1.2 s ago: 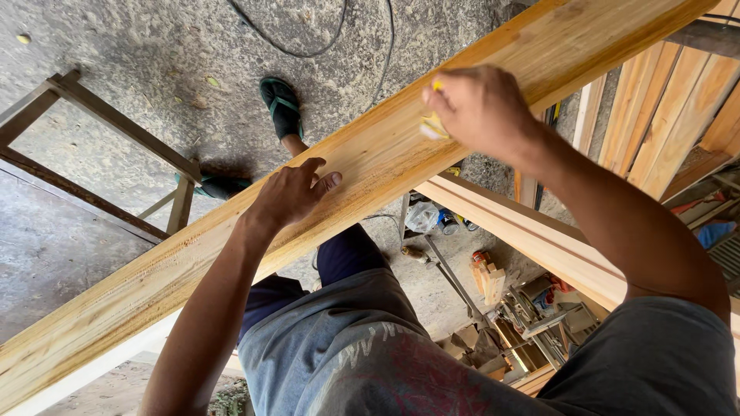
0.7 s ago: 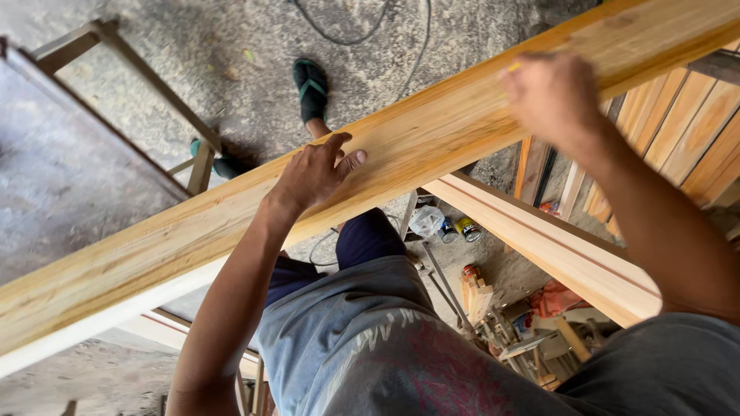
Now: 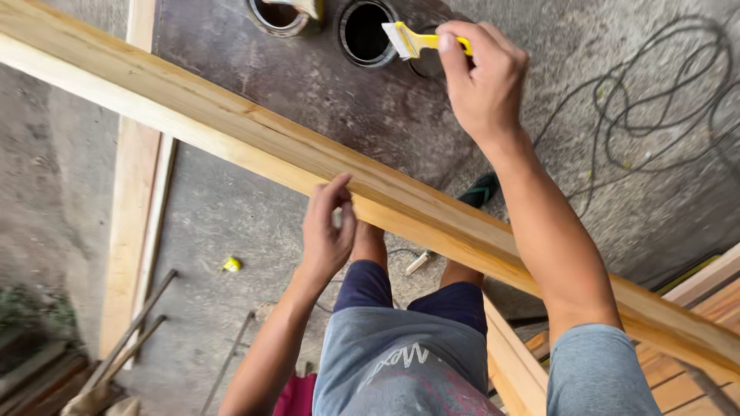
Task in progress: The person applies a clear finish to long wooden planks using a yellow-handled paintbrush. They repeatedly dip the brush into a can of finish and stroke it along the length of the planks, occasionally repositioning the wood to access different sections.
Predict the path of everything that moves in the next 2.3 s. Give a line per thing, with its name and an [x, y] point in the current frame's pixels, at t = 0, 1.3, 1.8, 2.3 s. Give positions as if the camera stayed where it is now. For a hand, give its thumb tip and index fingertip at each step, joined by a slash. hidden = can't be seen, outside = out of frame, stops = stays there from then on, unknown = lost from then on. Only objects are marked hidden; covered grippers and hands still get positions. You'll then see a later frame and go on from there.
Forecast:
yellow-handled paintbrush: [421, 42] [416, 24] [595, 129] [698, 281]
left hand: [347, 205]/[348, 178] [298, 215]/[287, 189] [460, 229]/[475, 194] [548, 242]/[536, 236]
right hand: [451, 40]/[451, 35] [443, 9]/[447, 13] [645, 139]/[640, 136] [732, 276]/[727, 279]

